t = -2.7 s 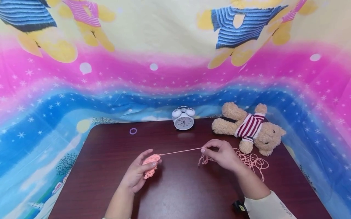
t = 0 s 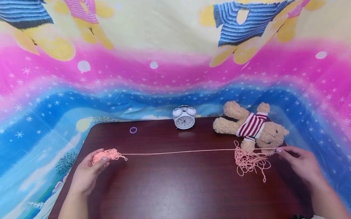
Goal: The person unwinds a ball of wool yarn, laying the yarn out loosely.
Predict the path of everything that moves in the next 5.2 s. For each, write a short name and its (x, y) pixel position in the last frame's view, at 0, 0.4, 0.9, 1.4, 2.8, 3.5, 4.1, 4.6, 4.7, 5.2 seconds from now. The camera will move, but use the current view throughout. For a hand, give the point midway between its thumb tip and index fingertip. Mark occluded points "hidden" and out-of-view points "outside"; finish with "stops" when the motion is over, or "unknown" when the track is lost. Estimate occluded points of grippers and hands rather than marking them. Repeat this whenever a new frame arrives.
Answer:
ball of pink wool yarn: (106, 156) (97, 154) (106, 154) (114, 152) (142, 150) (157, 152) (163, 153) (159, 152) (159, 152) (151, 151)
left hand: (103, 154) (95, 152) (103, 152) (111, 151) (139, 148) (154, 150) (161, 150) (156, 150) (155, 150) (149, 149)
right hand: (274, 151) (275, 151) (261, 153) (246, 150) (205, 150) (180, 154) (173, 153) (178, 153) (180, 153) (192, 151)

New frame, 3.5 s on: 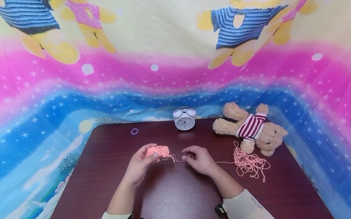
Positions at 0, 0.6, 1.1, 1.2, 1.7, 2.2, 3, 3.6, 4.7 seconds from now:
ball of pink wool yarn: (157, 152) (164, 152) (160, 152) (159, 152) (152, 151) (144, 151) (130, 150) (125, 152) (114, 151)
left hand: (155, 150) (161, 150) (157, 150) (156, 150) (150, 149) (141, 149) (127, 148) (122, 148) (112, 145)
right hand: (180, 154) (173, 153) (178, 153) (180, 153) (192, 151) (204, 150) (227, 148) (243, 148) (263, 151)

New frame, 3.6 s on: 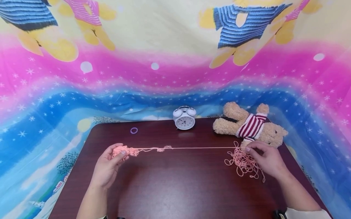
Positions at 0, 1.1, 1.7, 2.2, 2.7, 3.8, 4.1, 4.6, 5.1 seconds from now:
ball of pink wool yarn: (124, 151) (114, 150) (120, 151) (125, 152) (127, 153) (142, 151) (145, 152) (149, 152) (150, 152)
left hand: (122, 147) (111, 145) (115, 146) (118, 148) (122, 148) (137, 145) (141, 145) (145, 145) (146, 145)
right hand: (244, 148) (263, 152) (253, 157) (251, 158) (244, 154) (194, 154) (183, 156) (166, 159) (162, 161)

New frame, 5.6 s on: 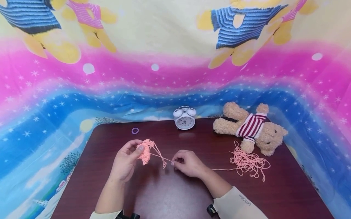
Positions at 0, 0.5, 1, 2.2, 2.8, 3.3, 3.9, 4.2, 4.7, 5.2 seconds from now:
ball of pink wool yarn: (146, 151) (139, 150) (133, 150) (120, 150) (113, 152) (109, 152) (104, 153) (103, 153) (104, 153) (110, 151)
left hand: (141, 145) (134, 144) (128, 144) (114, 144) (107, 147) (100, 146) (94, 147) (93, 147) (94, 147) (101, 146)
right hand: (170, 163) (185, 163) (201, 160) (237, 157) (255, 157) (258, 159) (271, 157) (276, 157) (274, 158) (256, 158)

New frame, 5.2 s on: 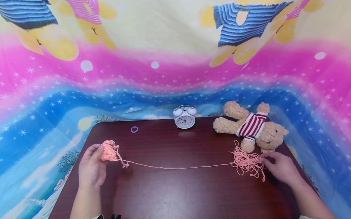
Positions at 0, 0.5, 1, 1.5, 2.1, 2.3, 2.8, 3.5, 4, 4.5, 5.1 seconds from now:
ball of pink wool yarn: (109, 151) (114, 150) (121, 149) (130, 149) (139, 149) (141, 149) (144, 147) (142, 146) (138, 145) (135, 147) (128, 146)
left hand: (99, 145) (106, 144) (113, 142) (123, 142) (132, 143) (135, 144) (138, 145) (138, 145) (134, 144) (130, 143) (123, 142)
right hand: (257, 158) (248, 151) (234, 145) (208, 146) (183, 156) (176, 159) (163, 160) (166, 163) (179, 164) (192, 160) (212, 157)

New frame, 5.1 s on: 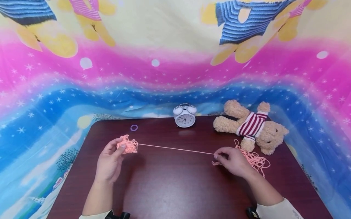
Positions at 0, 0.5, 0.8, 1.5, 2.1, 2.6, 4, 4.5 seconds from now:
ball of pink wool yarn: (128, 145) (122, 146) (115, 145) (82, 145) (36, 147) (40, 148) (114, 141) (130, 145)
left hand: (122, 141) (116, 140) (110, 140) (75, 141) (29, 145) (33, 145) (108, 137) (125, 138)
right hand: (212, 156) (229, 154) (243, 153) (269, 151) (285, 150) (296, 151) (232, 142) (201, 144)

